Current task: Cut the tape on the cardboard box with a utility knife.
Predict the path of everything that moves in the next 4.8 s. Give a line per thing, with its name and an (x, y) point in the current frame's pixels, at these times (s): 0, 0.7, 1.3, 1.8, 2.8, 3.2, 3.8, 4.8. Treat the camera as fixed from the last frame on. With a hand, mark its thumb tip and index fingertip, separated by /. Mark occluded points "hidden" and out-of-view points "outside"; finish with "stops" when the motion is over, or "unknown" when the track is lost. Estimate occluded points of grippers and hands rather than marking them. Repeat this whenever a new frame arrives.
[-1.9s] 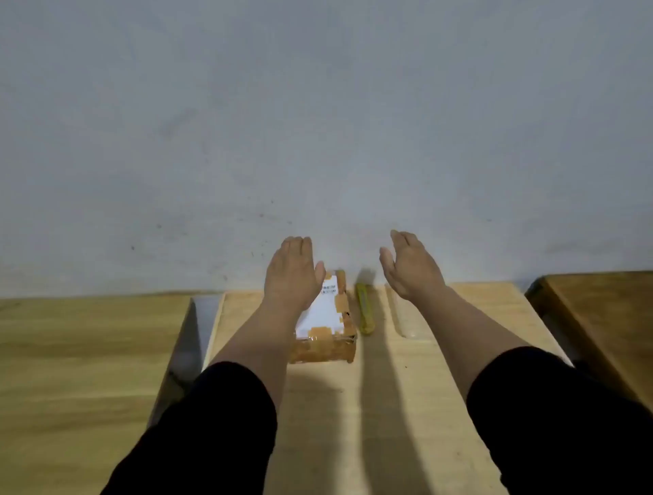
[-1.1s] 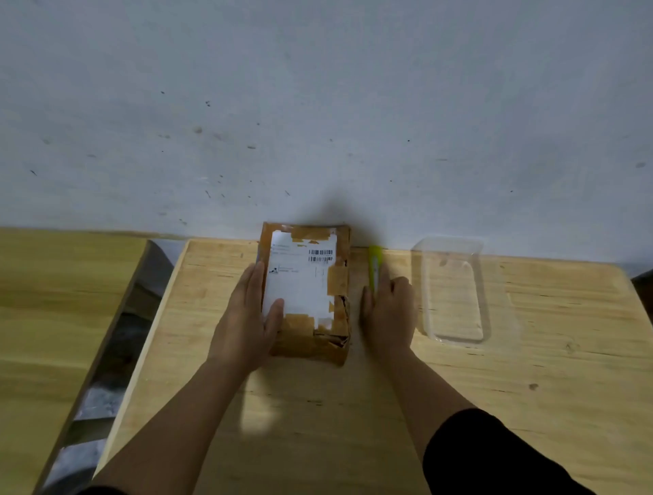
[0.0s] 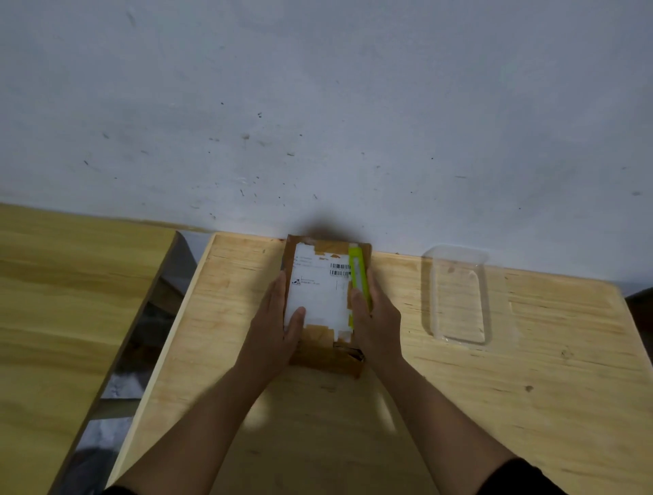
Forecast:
taped cardboard box with white label: (324, 302) (291, 444) (289, 451) (296, 444) (303, 436) (302, 441) (301, 441) (301, 435)
green and yellow utility knife: (358, 276) (342, 418) (350, 426) (344, 383) (325, 347) (329, 346) (354, 348) (350, 345)
left hand: (303, 306)/(281, 269) (262, 455)/(245, 392) (257, 465)/(241, 391) (269, 427)/(248, 373) (279, 400)/(253, 356) stops
right hand: (356, 288)/(367, 262) (334, 448)/(351, 407) (356, 462)/(358, 413) (356, 403)/(349, 369) (342, 350)/(322, 335) (343, 349)/(322, 333) (368, 349)/(345, 336) (365, 347)/(347, 334)

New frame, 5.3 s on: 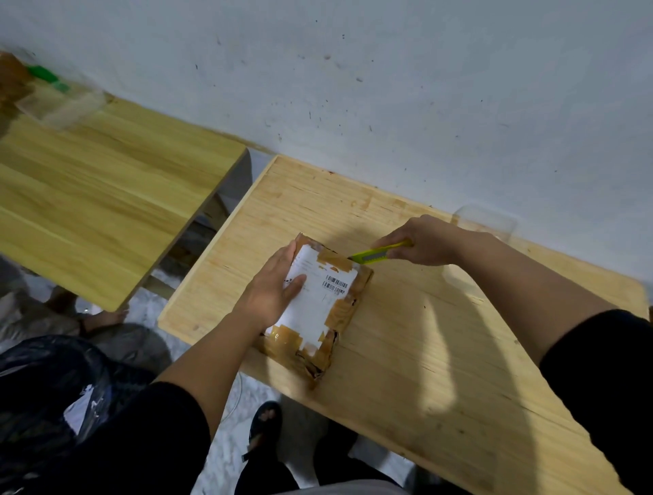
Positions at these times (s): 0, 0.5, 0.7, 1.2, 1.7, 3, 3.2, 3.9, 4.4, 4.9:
green and yellow utility knife: (375, 253) (399, 267) (390, 285) (354, 336) (346, 334) (278, 346) (291, 352) (335, 323) (340, 335) (337, 334)
left hand: (306, 271)/(295, 234) (303, 272)/(293, 234) (300, 274)/(293, 236) (289, 291)/(285, 252) (290, 290)/(286, 253) (268, 298)/(276, 265) (271, 297)/(276, 264) stops
right hand: (387, 250)/(371, 243) (414, 268)/(399, 255) (405, 297)/(398, 275) (359, 353)/(373, 331) (351, 347)/(363, 328) (303, 353)/(287, 328) (315, 355)/(298, 333) (342, 336)/(351, 321) (339, 354)/(353, 324) (335, 354)/(355, 325)

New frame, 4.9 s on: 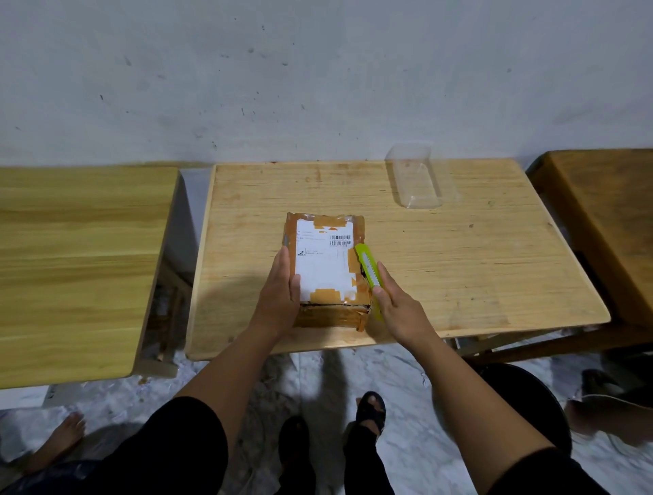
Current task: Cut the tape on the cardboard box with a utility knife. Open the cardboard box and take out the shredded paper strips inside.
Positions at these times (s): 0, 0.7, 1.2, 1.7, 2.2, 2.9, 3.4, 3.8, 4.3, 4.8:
taped cardboard box with white label: (326, 268) (328, 268) (327, 267) (328, 264) (326, 264) (335, 259) (335, 243) (334, 230) stops
green and yellow utility knife: (368, 268) (382, 221) (365, 178) stops
left hand: (295, 272)/(284, 246) (296, 272)/(281, 249) (299, 271)/(284, 244) (317, 281)/(290, 251) (287, 268)/(260, 248) (314, 286)/(296, 257) (313, 287)/(286, 258) (331, 281)/(325, 223) (332, 273)/(323, 218) (337, 263)/(321, 221)
right hand: (375, 284)/(376, 257) (380, 235)/(389, 215) (370, 186)/(373, 175) (357, 192)/(348, 192) (376, 241)/(374, 229) (383, 268)/(390, 251) (365, 219)/(366, 207) (350, 278)/(342, 222) (344, 280)/(340, 224) (337, 272)/(336, 220)

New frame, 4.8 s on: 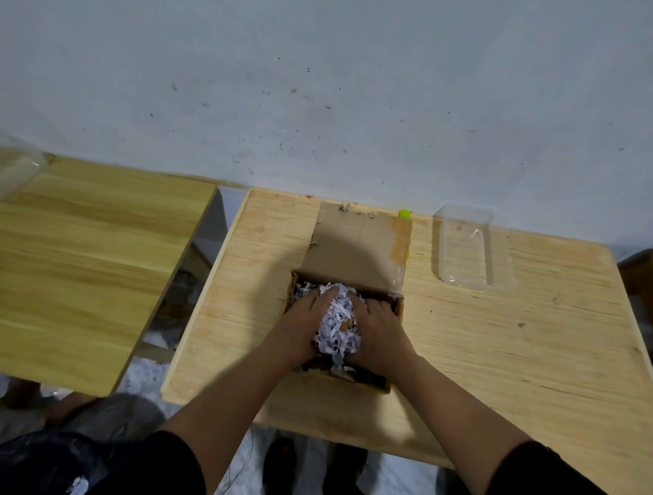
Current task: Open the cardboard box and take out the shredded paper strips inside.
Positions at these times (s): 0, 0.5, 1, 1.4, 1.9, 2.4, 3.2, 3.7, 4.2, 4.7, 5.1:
taped cardboard box with white label: (350, 286) (350, 286) (350, 286) (350, 286) (350, 286) (350, 286) (350, 286) (349, 299) (347, 288) stops
bunch of white shredded paper: (338, 325) (335, 314) (397, 283) (519, 319) (471, 364) (480, 359) stops
few loose white paper strips: hidden hidden (383, 349) (383, 349) (383, 349) (383, 349) (383, 349) (377, 337) (339, 302) (323, 315) (323, 315)
left hand: (338, 335)/(333, 283) (334, 317)/(326, 270) (379, 296)/(399, 228) (494, 327)/(533, 263) (471, 377)/(467, 322) (472, 383)/(467, 321) (322, 364)/(286, 324) (323, 359)/(278, 318) (328, 361)/(278, 319) (329, 363)/(280, 320) (327, 360)/(282, 322)
right hand: (334, 349)/(350, 286) (338, 345)/(349, 277) (397, 337)/(425, 244) (526, 384)/(550, 281) (485, 401)/(499, 333) (497, 396)/(513, 319) (384, 365)/(394, 323) (379, 338)/(373, 332) (341, 309)/(338, 296) (348, 314)/(363, 294) (329, 324)/(342, 298)

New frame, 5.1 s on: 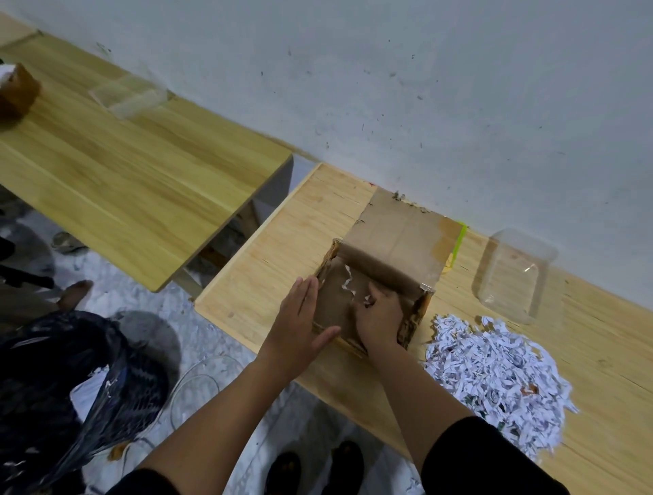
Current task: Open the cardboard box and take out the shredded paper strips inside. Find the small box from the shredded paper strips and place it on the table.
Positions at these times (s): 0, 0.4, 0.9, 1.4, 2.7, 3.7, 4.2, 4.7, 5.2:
taped cardboard box with white label: (383, 276) (384, 273) (382, 277) (377, 280) (368, 277) stops
bunch of white shredded paper: (500, 383) (500, 383) (500, 383) (500, 383) (502, 376) (483, 380) (490, 378) (493, 371) (489, 358)
left hand: (345, 321)/(314, 279) (343, 321)/(313, 277) (344, 325)/(312, 274) (340, 328)/(317, 281) (494, 343)/(489, 340) (500, 339)/(506, 324) (494, 366)/(503, 355) (508, 353)/(510, 347) (478, 358)/(495, 348)
right hand: (355, 298)/(374, 281) (349, 296)/(351, 282) (362, 292)/(363, 287) (481, 345)/(480, 337) (556, 381)/(554, 357) (519, 363)/(523, 335) (529, 352)/(521, 337) (545, 364)/(543, 332) (546, 380)/(535, 362)

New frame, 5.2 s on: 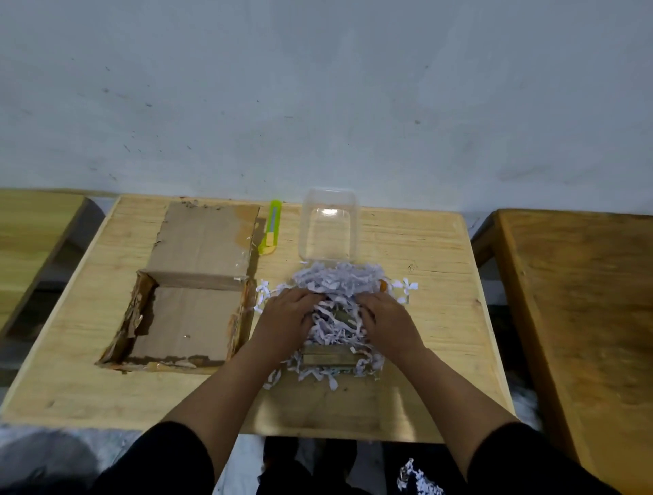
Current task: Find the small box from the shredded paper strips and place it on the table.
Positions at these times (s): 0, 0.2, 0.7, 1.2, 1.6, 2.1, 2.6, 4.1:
bunch of white shredded paper: (335, 306) (336, 303) (331, 296) (322, 293) stops
small brown box: (345, 318) (345, 318) (345, 318) (350, 319) (349, 318) (349, 317) (388, 304) (388, 237)
left hand: (307, 315)/(321, 299) (313, 314)/(326, 302) (311, 311)/(316, 301) (330, 311)/(325, 310) (340, 326)/(337, 305) (332, 326)/(327, 297) (329, 325)/(328, 299) (332, 351)/(329, 339)
right hand: (362, 305)/(355, 294) (365, 297)/(356, 289) (376, 305)/(369, 297) (370, 311)/(367, 309) (354, 326)/(354, 306) (373, 330)/(373, 306) (397, 329)/(413, 314) (364, 319)/(365, 314)

